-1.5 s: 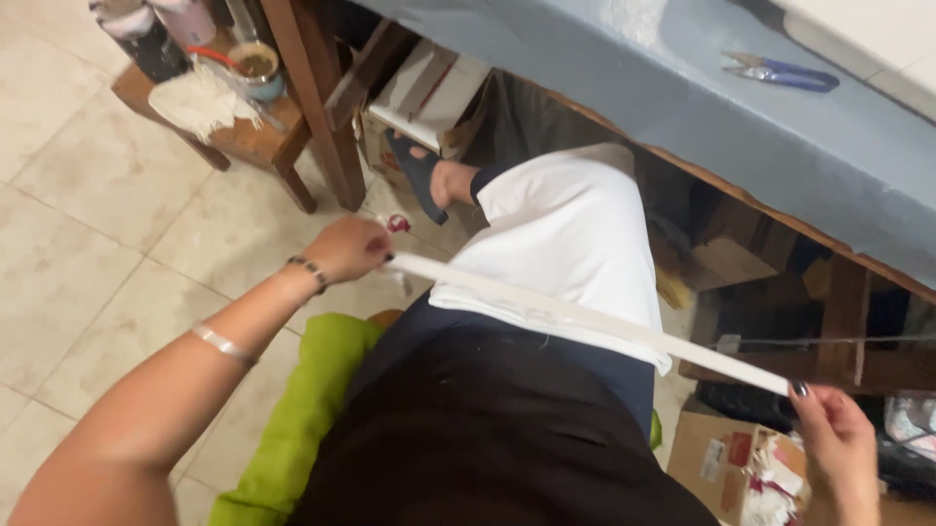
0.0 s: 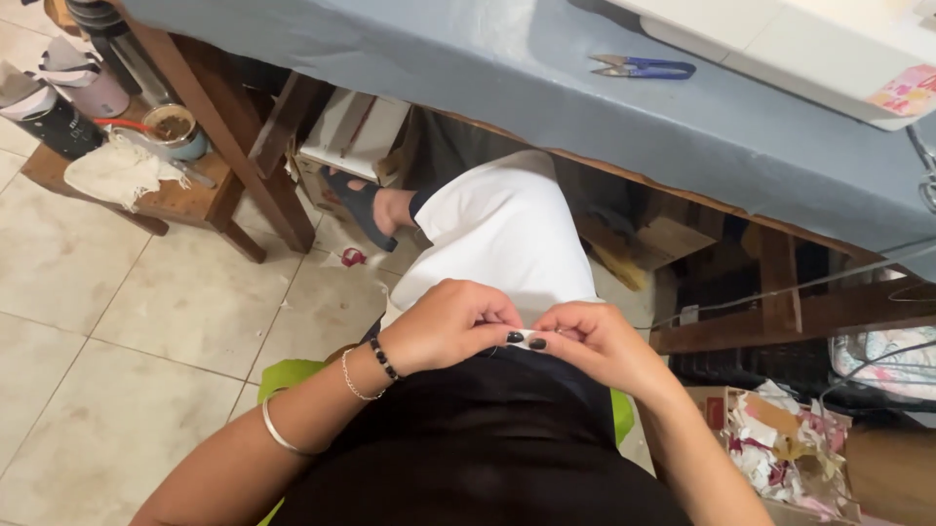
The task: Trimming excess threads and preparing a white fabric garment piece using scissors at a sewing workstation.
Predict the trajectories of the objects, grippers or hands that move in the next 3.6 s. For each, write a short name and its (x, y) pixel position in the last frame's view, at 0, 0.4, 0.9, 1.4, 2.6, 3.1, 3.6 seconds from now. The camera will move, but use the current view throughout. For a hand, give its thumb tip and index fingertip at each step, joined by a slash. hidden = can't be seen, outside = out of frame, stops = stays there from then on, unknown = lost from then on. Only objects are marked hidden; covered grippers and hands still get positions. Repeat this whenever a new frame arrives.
white elastic strip: (524, 338) (516, 334) (519, 322) (536, 348) (526, 327) (523, 325) (502, 310)
left hand: (509, 336)/(517, 332) (483, 335)/(491, 336) (484, 336)/(492, 334) (529, 354)/(537, 351) (509, 334)/(522, 328) (507, 338)/(514, 328) (492, 313)/(504, 309)
right hand: (535, 338)/(524, 330) (548, 337)/(547, 336) (550, 315)/(543, 309) (527, 319)/(523, 327) (902, 162)/(903, 137) (918, 199)/outside unknown

